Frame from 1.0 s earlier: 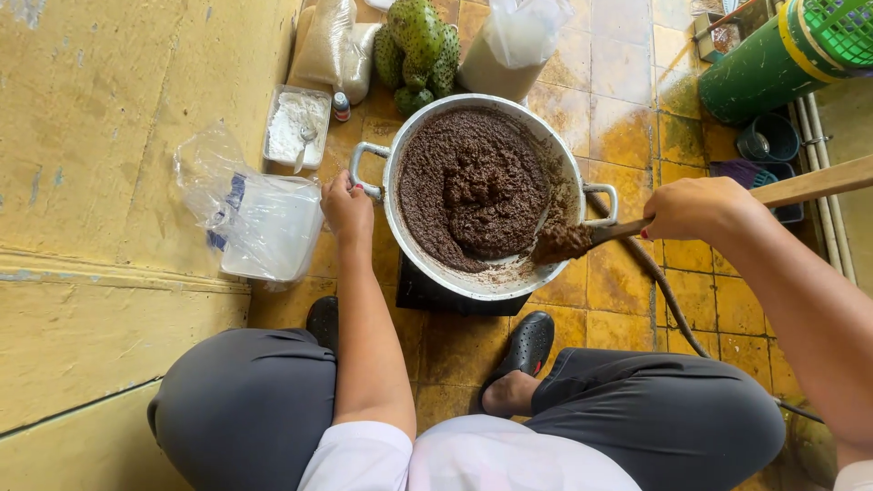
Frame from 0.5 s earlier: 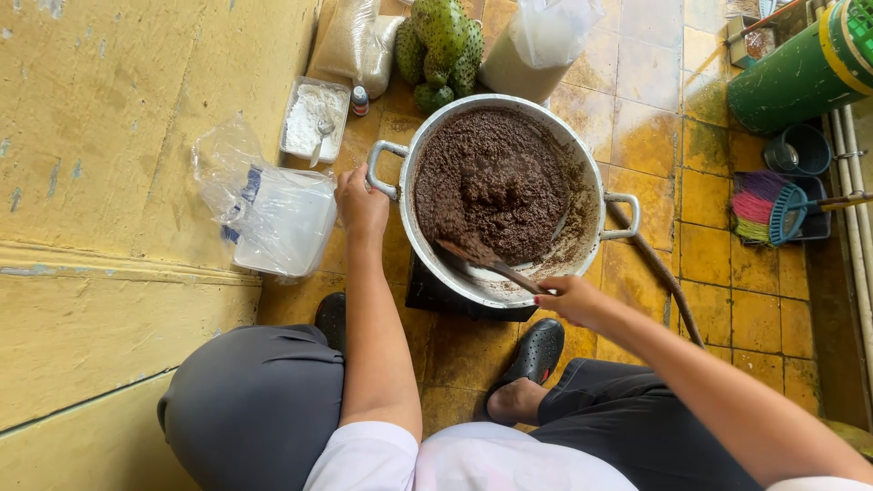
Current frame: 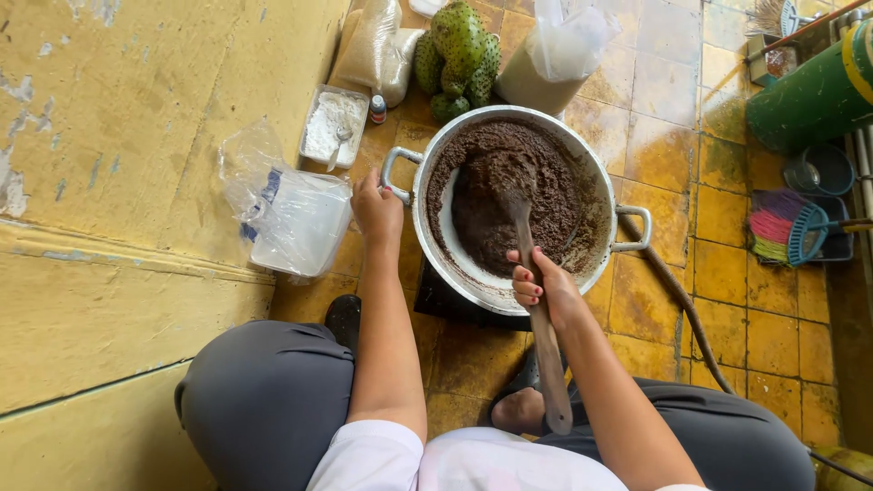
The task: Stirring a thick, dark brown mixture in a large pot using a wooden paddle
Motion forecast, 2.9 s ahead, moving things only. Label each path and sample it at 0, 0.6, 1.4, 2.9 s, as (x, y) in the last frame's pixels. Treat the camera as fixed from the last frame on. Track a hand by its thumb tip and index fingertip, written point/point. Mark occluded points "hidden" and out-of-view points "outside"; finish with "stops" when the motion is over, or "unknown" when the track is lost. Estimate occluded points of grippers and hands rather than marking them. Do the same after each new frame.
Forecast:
long wooden paddle: (533, 293) (565, 297) (541, 296) (685, 251)
right hand: (533, 248)/(509, 256) (562, 258)/(538, 275) (543, 303)/(538, 301) (633, 231)/(648, 227)

